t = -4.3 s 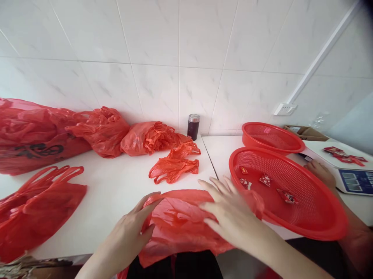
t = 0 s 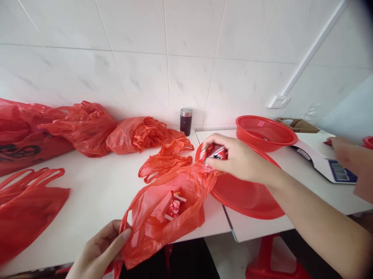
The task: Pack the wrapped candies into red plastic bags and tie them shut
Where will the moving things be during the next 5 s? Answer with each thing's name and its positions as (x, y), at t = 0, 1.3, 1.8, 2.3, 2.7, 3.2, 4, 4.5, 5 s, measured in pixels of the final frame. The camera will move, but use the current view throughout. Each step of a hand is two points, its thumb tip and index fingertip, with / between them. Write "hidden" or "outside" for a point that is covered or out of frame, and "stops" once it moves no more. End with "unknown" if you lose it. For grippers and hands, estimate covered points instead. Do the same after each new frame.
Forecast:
red plastic bag: (166, 213) (100, 185) (95, 221) outside (103, 220) (120, 222) (133, 216) (142, 214) (147, 217)
right hand: (208, 159)/(205, 155) (103, 82)/(102, 91) unknown

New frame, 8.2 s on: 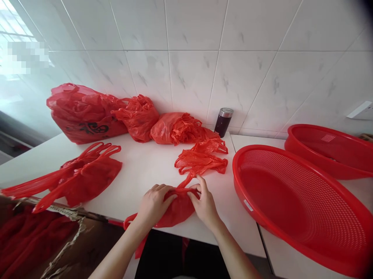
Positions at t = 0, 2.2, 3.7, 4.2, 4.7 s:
red plastic bag: (176, 208) (95, 183) stops
knotted red plastic bag: (64, 170) (66, 170) hidden hidden outside
left hand: (174, 192)/(175, 189) (68, 164)/(64, 162) unknown
right hand: (191, 191)/(195, 175) (197, 192)/(198, 187) (197, 192)/(202, 188) stops

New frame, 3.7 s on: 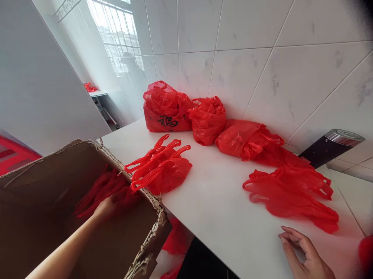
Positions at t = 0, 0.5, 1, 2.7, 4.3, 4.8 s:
knotted red plastic bag: (152, 164) (152, 164) (152, 164) (130, 208) stops

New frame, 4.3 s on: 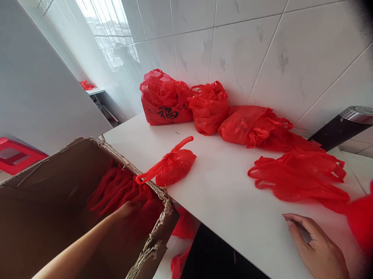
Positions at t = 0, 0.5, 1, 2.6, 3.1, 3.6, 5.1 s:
red plastic bag: (176, 167) (176, 167) (176, 167) hidden hidden (152, 213) hidden
red plastic bag: (297, 182) (297, 182) (297, 182) (297, 182) (297, 182) (297, 182) (307, 257)
right hand: (291, 226)/(288, 220) (289, 225)/(288, 219) (290, 225)/(286, 218) (287, 226)/(284, 218) (287, 224)/(282, 216) outside outside/(367, 253)

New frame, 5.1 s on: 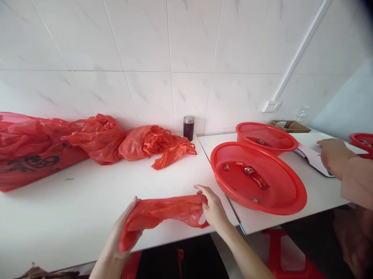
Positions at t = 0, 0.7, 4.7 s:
handful of red wrapped candies: (252, 174) (252, 174) (221, 189)
left hand: (140, 200)/(139, 208) (143, 218)/(152, 197) unknown
right hand: (207, 205)/(194, 187) (192, 202)/(189, 183) (220, 190)/(217, 187)

